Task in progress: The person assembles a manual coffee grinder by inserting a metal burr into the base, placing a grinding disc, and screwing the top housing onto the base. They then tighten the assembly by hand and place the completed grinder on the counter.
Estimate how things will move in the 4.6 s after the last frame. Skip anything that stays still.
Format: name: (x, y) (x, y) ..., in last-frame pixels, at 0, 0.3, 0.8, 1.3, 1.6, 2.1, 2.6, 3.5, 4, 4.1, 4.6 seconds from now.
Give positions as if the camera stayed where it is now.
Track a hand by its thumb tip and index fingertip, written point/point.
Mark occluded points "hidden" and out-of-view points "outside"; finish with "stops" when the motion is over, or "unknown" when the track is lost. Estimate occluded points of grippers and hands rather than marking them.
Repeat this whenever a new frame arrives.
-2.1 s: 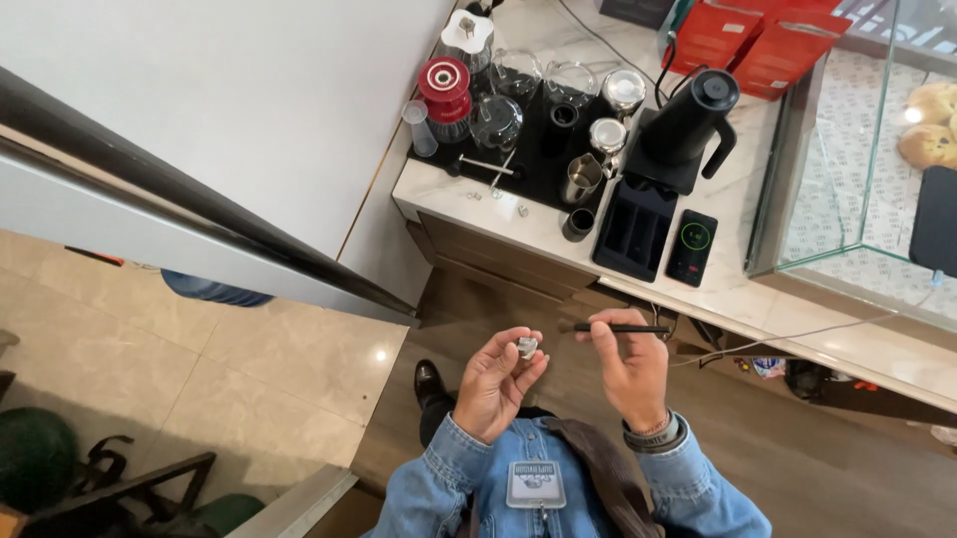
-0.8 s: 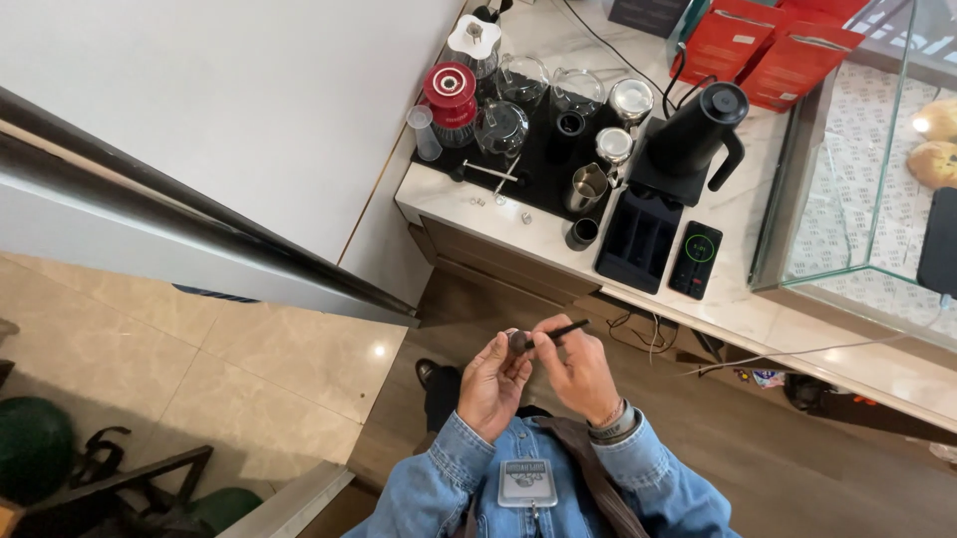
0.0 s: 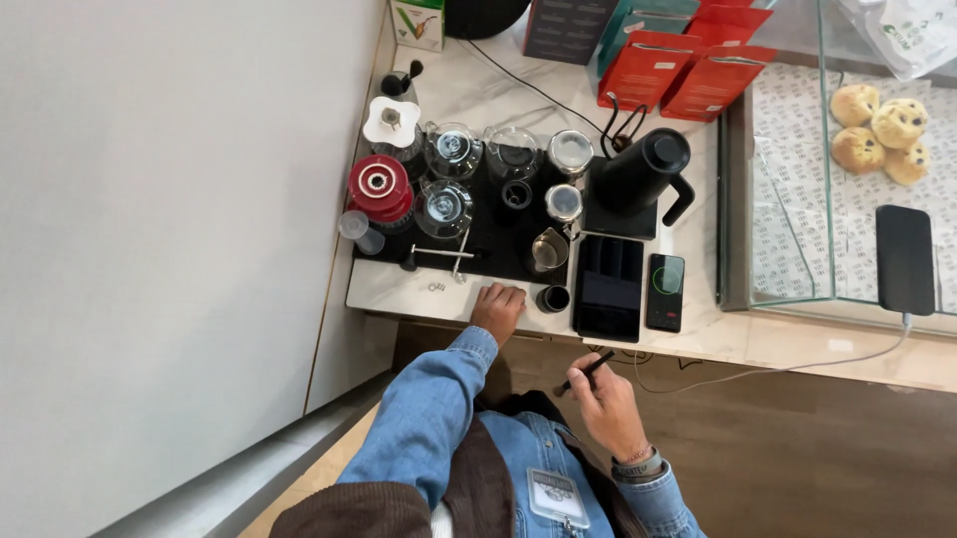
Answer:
black cleaning brush: (585, 372) (574, 350) (588, 300) (559, 337) (536, 339) (515, 377) (505, 358) (609, 328) (622, 328) (612, 328) (570, 317)
silver conical burr: (517, 333) (516, 300) stops
small silver metal cap: hidden hidden (518, 311) (510, 380) (468, 390) (447, 418) (438, 416) (497, 309) (503, 295) stops
small metal spring: (441, 287) (441, 287) (441, 287) (441, 287) (441, 287) (441, 287) (441, 287) (441, 287) (454, 297) (457, 299) (472, 311)
left hand: (523, 305)/(522, 296) (499, 302)/(491, 283) (528, 315)/(509, 301) (516, 374)/(493, 360) (478, 383)/(463, 369) (465, 402)/(438, 371) (450, 402)/(425, 377) (501, 310)/(497, 306) (467, 291)/(463, 284) (451, 292)/(435, 280) (485, 307)/(476, 303)
right hand: (574, 371)/(573, 378) (562, 353)/(561, 359) (579, 302)/(570, 305) (549, 340)/(550, 347) (526, 338)/(525, 347) (486, 383)/(483, 389) (486, 360)/(483, 366) (600, 327)/(599, 333) (610, 332)/(611, 328) (601, 334)/(602, 331) (556, 319)/(548, 322)

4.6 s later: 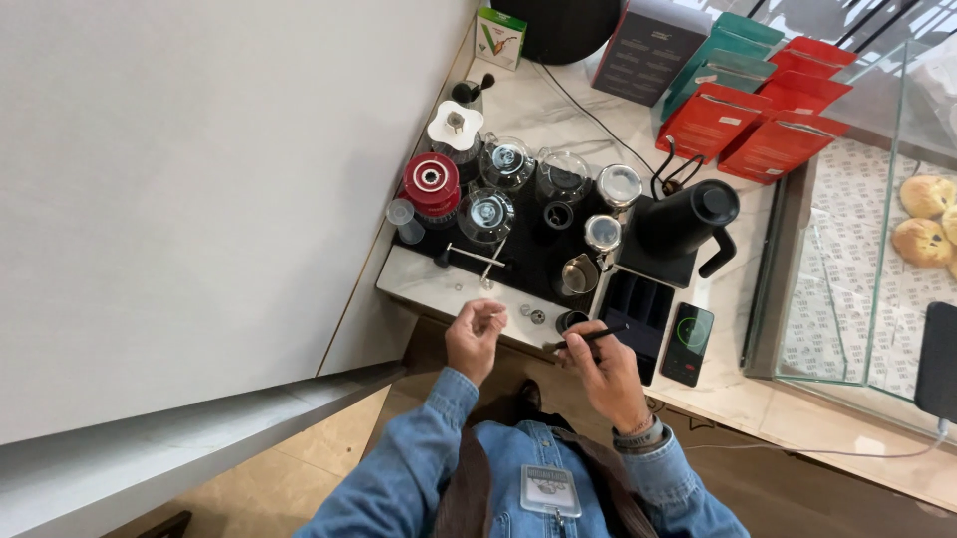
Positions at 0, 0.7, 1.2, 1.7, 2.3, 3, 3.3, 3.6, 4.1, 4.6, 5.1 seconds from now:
black cleaning brush: (586, 338) (512, 338) (511, 350) (528, 365) (600, 354) (599, 384) (587, 387) (585, 388) (567, 379) (544, 376) (523, 334)
small metal spring: (492, 315) (474, 361) (484, 360) (473, 363) (499, 335) (521, 302) stops
thin small ring washer: (458, 285) (458, 285) (458, 285) (458, 285) (458, 285) (458, 285) hidden hidden hidden hidden (472, 339)
left hand: (506, 314)/(498, 308) (477, 364)/(469, 350) (495, 367)/(486, 349) (479, 364)/(476, 354) (504, 336)/(503, 330) (494, 297)/(495, 295) (460, 288)/(458, 281) (457, 288)/(455, 286) (433, 296)/(435, 295) (425, 298)/(416, 299) (473, 342)/(467, 333)
right hand: (572, 336)/(564, 338) (501, 335)/(503, 344) (493, 350)/(500, 361) (505, 357)/(507, 359) (588, 348)/(588, 353) (586, 386)/(590, 387) (574, 390)/(578, 390) (572, 389)/(577, 389) (554, 383)/(564, 389) (531, 381)/(539, 385) (504, 335)/(499, 336)

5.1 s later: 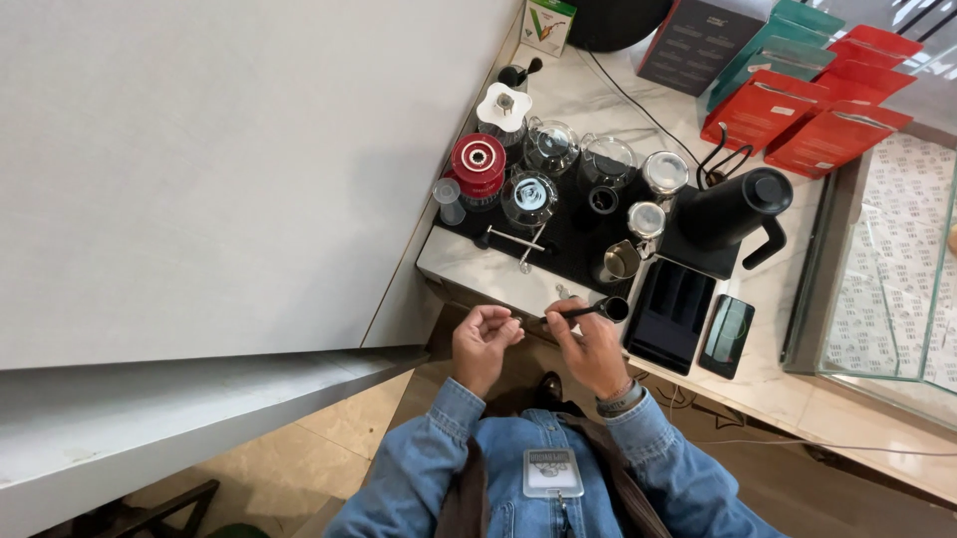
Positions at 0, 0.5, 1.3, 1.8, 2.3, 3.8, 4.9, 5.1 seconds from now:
black cleaning brush: (570, 314) (556, 310) (546, 350) (590, 331) (594, 324) (515, 314) (503, 341) (504, 345)
thin small ring washer: (516, 318) (494, 329) hidden hidden (481, 265) stops
round metal washer disc: (525, 267) (525, 267) (525, 267) (521, 269) hidden (488, 324) (478, 328) (479, 325)
left hand: (515, 322)/(509, 313) (496, 329)/(477, 325) (485, 277)/(482, 276) (527, 275)/(527, 265) (546, 311)/(536, 291) (490, 327)/(484, 315) (475, 328)/(479, 315) (478, 332)/(478, 314)
right hand: (551, 314)/(545, 315) (532, 314)/(535, 323) (538, 348)/(531, 358) (585, 324)/(577, 336) (585, 325)/(579, 336) (500, 311)/(500, 320) (479, 338)/(476, 329) (483, 343)/(476, 331)

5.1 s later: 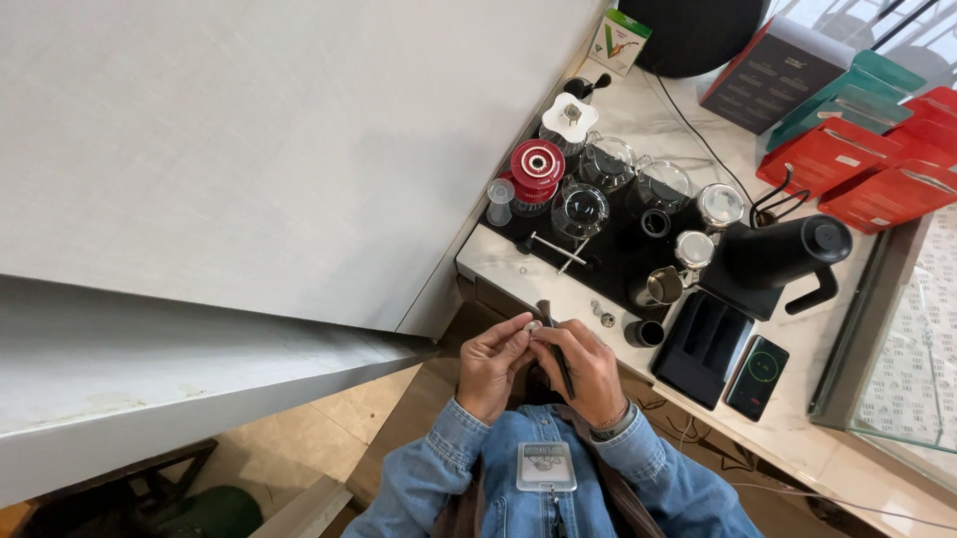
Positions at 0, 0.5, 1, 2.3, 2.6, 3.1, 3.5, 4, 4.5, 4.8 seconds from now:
black cleaning brush: (558, 350) (565, 337) (570, 337) (621, 334) (622, 339) (633, 331) (678, 285) (648, 307) (554, 333) (548, 351)
round metal washer disc: (532, 326) (529, 330) (521, 328) hidden hidden hidden (548, 273) stops
grinder crank handle with black lid and knob: (558, 250) (558, 250) (558, 250) (561, 246) (559, 247) (560, 252) (562, 319) (546, 367) (523, 394) (508, 398)
left hand: (528, 333)/(529, 315) (527, 333)/(519, 304) (514, 326)/(505, 311) (567, 258)/(576, 252) (578, 260)/(601, 251) (566, 260)/(597, 253) (539, 279)/(542, 235) (506, 313)/(536, 277) (497, 325)/(523, 301) (480, 326)/(508, 304)
right hand: (537, 344)/(532, 331) (544, 336)/(536, 327) (554, 334)/(552, 341) (612, 345)/(623, 364) (615, 353)/(627, 373) (623, 338)/(624, 357) (663, 282)/(649, 279) (617, 307)/(604, 306) (523, 343)/(531, 343) (509, 362)/(512, 379)

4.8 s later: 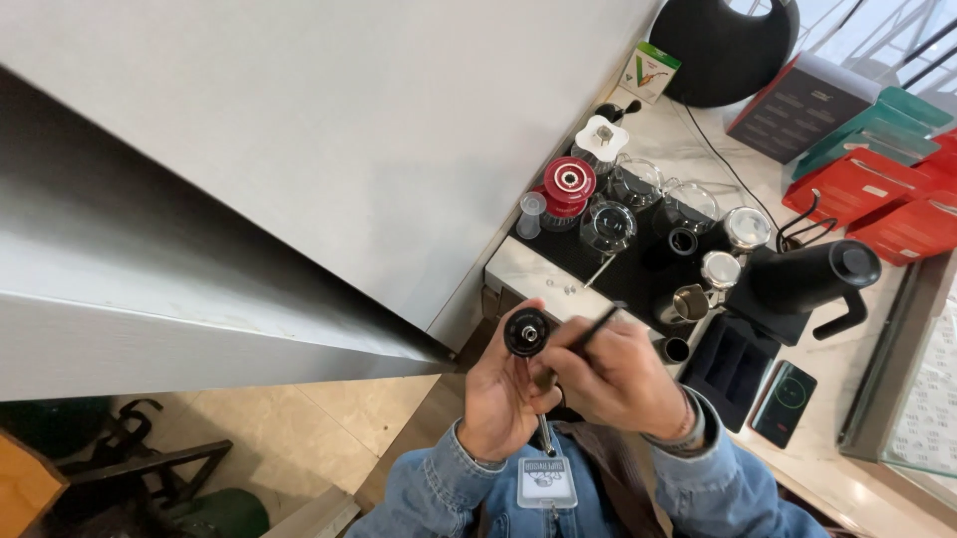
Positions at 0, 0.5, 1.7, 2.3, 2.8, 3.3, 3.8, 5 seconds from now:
black cleaning brush: (582, 341) (575, 342) (634, 348) (678, 379) (674, 367) (668, 363) (712, 311) (684, 319)
grinder crank handle with black lid and knob: (537, 392) (526, 400) (557, 298) (539, 261) (546, 255) stops
steel grinder shaft: (600, 271) (600, 271) (600, 271) (600, 271) (600, 271) (589, 279) (619, 297) (613, 308)
left hand: (512, 323)/(539, 305) (508, 330)/(537, 313) (581, 298)/(575, 292) (559, 273)/(573, 263) (590, 280)/(589, 277) (580, 281)/(582, 280) (607, 318)/(610, 312) (600, 333)/(599, 313)
right hand: (545, 348)/(545, 367) (544, 349)/(542, 350) (622, 349)/(632, 369) (662, 391)/(670, 407) (659, 379)/(671, 398) (652, 375)/(661, 393) (700, 306)/(690, 309) (654, 309)/(643, 310)

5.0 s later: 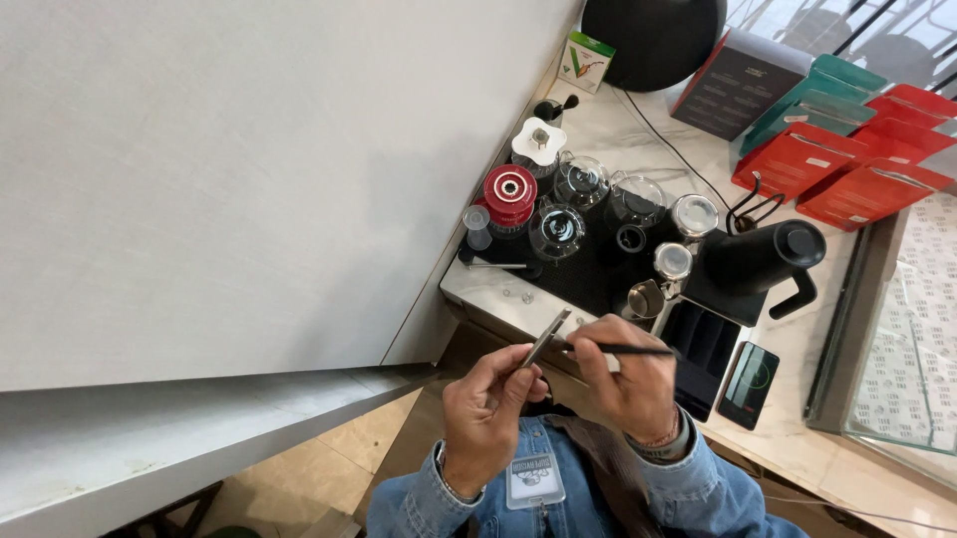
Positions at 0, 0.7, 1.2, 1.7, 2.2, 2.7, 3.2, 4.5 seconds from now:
black cleaning brush: (613, 348) (583, 359) (551, 390) (602, 391) (569, 403) (556, 396) (602, 366) (581, 271)
steel grinder shaft: (544, 341) (522, 358) (485, 343) (492, 377) (483, 358) (489, 358) (512, 368) (500, 365)
left hand: (531, 372)/(531, 348) (508, 386)/(531, 380) (491, 368)/(506, 358) (497, 389)/(519, 385) (501, 377)/(506, 368) (516, 376)/(511, 369) (532, 394)/(533, 382) (501, 373)/(514, 378)
right hand: (580, 343)/(574, 340) (554, 361)/(556, 378) (524, 389)/(526, 386) (566, 385)/(560, 385) (533, 405)/(537, 411) (524, 398)/(539, 405) (568, 362)/(558, 354) (578, 281)/(583, 277)

